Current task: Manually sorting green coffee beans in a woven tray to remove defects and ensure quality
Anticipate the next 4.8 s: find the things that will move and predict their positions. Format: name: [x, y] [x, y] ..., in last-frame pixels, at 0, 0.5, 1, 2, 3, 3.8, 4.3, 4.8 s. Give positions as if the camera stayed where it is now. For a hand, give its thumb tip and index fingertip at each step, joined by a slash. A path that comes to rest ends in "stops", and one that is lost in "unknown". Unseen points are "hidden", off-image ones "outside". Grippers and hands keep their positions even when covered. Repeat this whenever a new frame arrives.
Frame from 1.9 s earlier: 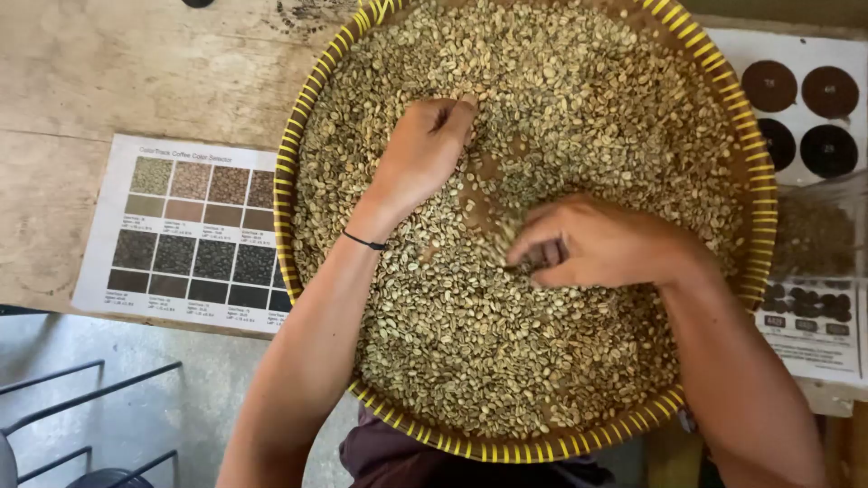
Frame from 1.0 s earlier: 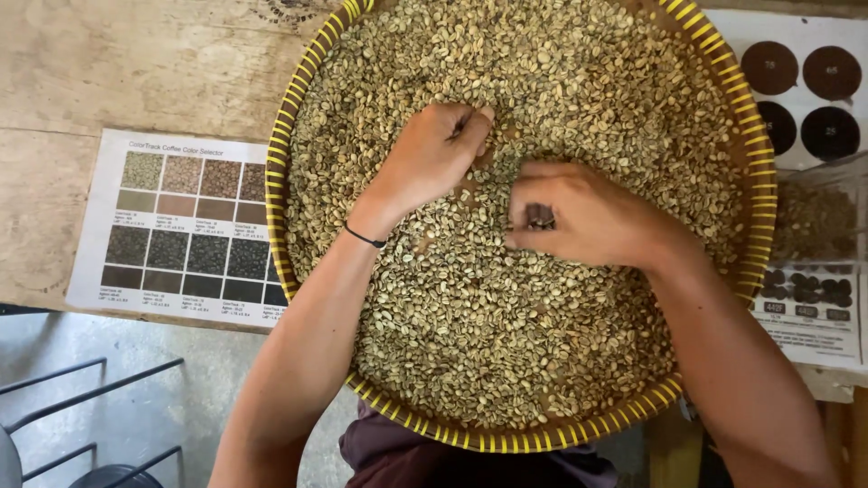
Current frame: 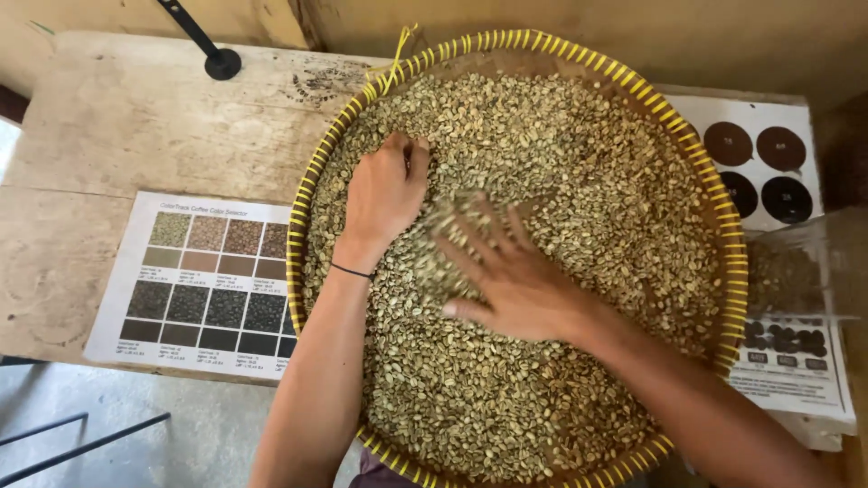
left hand: [420, 146]/[420, 171] [462, 164]/[461, 166] [486, 192]/[486, 183] [513, 209]/[504, 231] [511, 172]/[531, 237] [427, 141]/[424, 165] [413, 141]/[407, 141] [446, 166]/[434, 144]
right hand: [435, 303]/[432, 229] [517, 241]/[483, 239] [541, 201]/[536, 192] [543, 250]/[535, 243] [524, 231]/[507, 223] [561, 198]/[522, 175] [476, 249]/[430, 215] [550, 213]/[535, 213]

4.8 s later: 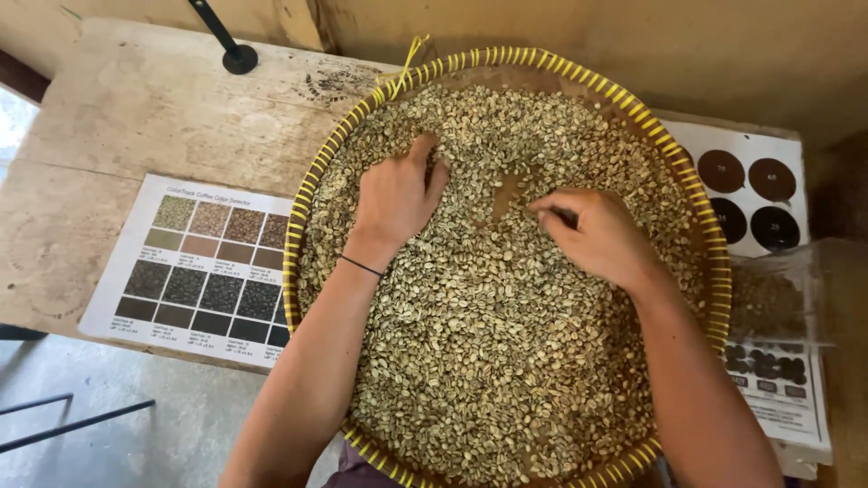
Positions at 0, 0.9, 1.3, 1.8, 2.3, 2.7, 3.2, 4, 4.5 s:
left hand: [447, 172]/[437, 150] [475, 206]/[476, 198] [453, 197]/[455, 192] [447, 193]/[450, 189] [460, 239]/[460, 237] [429, 297]/[436, 295] [415, 229]/[423, 246] [441, 290]/[447, 284] [434, 296]/[437, 290]
right hand: [544, 224]/[529, 224] [548, 217]/[538, 210] [501, 295]/[489, 286] [562, 185]/[539, 183] [493, 248]/[479, 236] [482, 272]/[468, 266] [487, 289]/[479, 282] [482, 268]/[472, 268] [479, 270]/[470, 267]

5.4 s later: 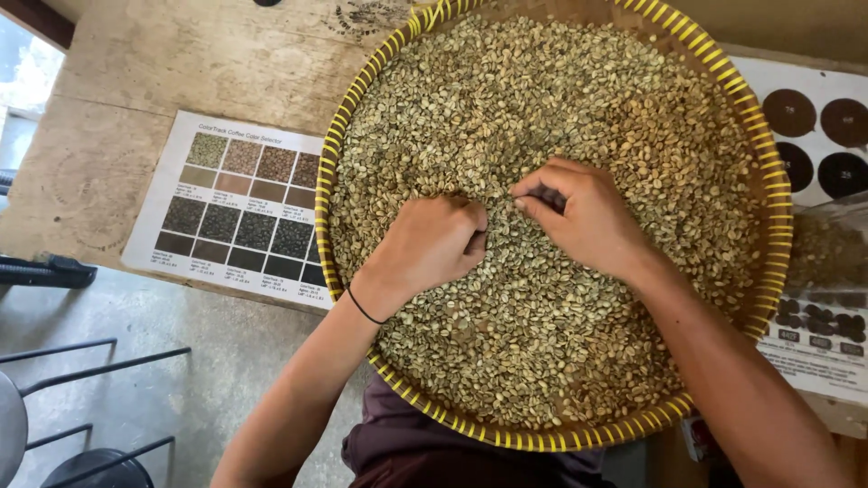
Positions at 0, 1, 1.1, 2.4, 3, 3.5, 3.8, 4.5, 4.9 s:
small handful of dark defective beans: hidden [447, 206] [481, 196] hidden hidden hidden hidden hidden hidden
left hand: [473, 244]/[470, 241] [457, 180]/[478, 178] [474, 172]/[493, 175] [581, 238]/[565, 158] [488, 230]/[452, 161] [480, 204]/[441, 153] [486, 202]/[445, 153] stops
right hand: [529, 205]/[519, 201] [533, 216]/[525, 214] [525, 210]/[521, 205] outside [754, 222]/[740, 180] [479, 256]/[494, 177] [455, 287]/[470, 217] [609, 183]/[605, 175] [618, 164]/[622, 155]

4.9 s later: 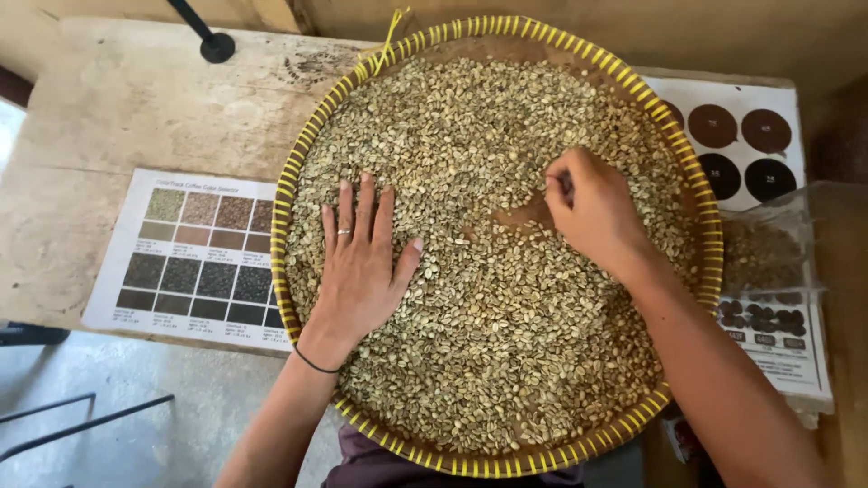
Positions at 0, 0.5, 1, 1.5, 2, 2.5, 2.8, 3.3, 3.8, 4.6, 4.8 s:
left hand: [421, 237]/[389, 192] [422, 235]/[403, 182] [437, 195]/[464, 186] [470, 198]/[469, 193] [474, 179]/[481, 173] [485, 188]/[490, 186] [459, 222]/[462, 216] [440, 198]/[442, 196] [449, 205]/[448, 204] [478, 217]/[472, 213] [485, 218]/[468, 213]
right hand: [548, 188]/[552, 179] [483, 185]/[472, 176] [490, 194]/[480, 186] [516, 156]/[517, 152] [513, 160]/[493, 171] [496, 170]/[478, 188] [483, 212]/[475, 209] [474, 218]/[467, 213] [477, 230]/[474, 219] [490, 189]/[471, 198] [480, 199]/[465, 219]

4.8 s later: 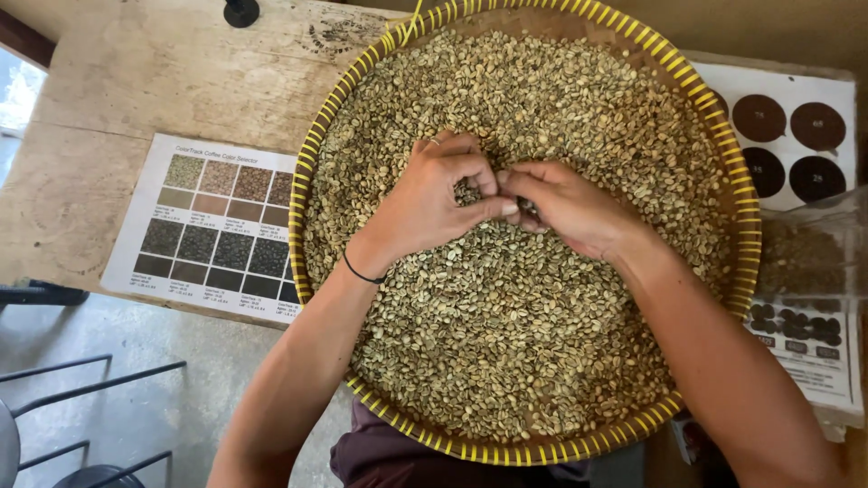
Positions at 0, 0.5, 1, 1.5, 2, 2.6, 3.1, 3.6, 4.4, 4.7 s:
left hand: [512, 204]/[494, 197] [466, 232]/[468, 223] [465, 238]/[471, 222] [472, 219]/[468, 212] [465, 194]/[465, 190] [469, 192]/[471, 185] [490, 198]/[489, 196] [489, 192]/[491, 189] [469, 228]/[473, 220] [471, 231]/[473, 222]
right hand: [507, 184]/[489, 204] [492, 237]/[492, 230] [517, 201]/[509, 202] [511, 215]/[504, 218] [498, 219]/[490, 211] [495, 224]/[495, 213] [499, 215]/[487, 204] [512, 181]/[491, 190] [497, 224]/[495, 221] [500, 232]/[502, 227]

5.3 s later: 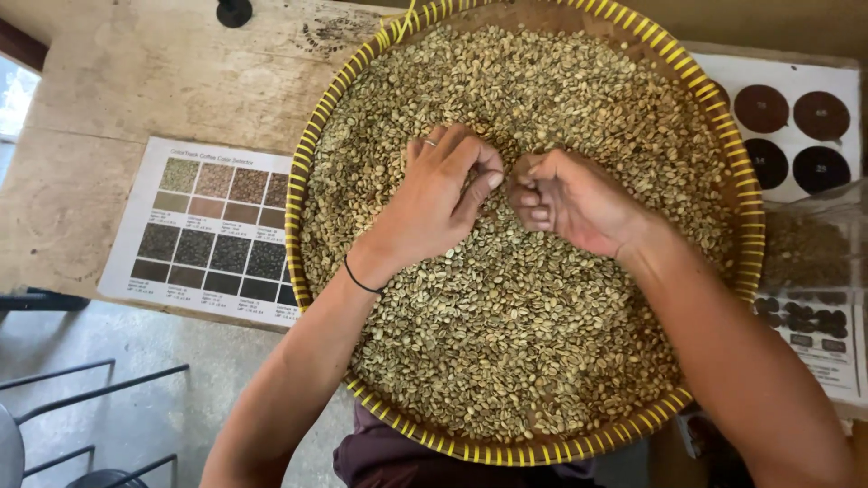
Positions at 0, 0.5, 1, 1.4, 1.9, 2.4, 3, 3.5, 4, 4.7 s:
left hand: [492, 178]/[495, 173] [527, 187]/[523, 181] [481, 195]/[482, 184] [468, 182]/[471, 155] [497, 186]/[470, 132] [622, 208]/[579, 137] [609, 245]/[592, 196] [497, 214]/[492, 193] [447, 198]/[451, 200] [454, 202]/[456, 201]
right hand: [528, 172]/[517, 180] [536, 170]/[529, 174] [515, 205]/[521, 219] [514, 252]/[512, 241] [604, 114]/[581, 129] [610, 126]/[593, 126] [577, 140]/[573, 138] [548, 177]/[536, 170] [486, 201]/[471, 198] [505, 206]/[496, 208]

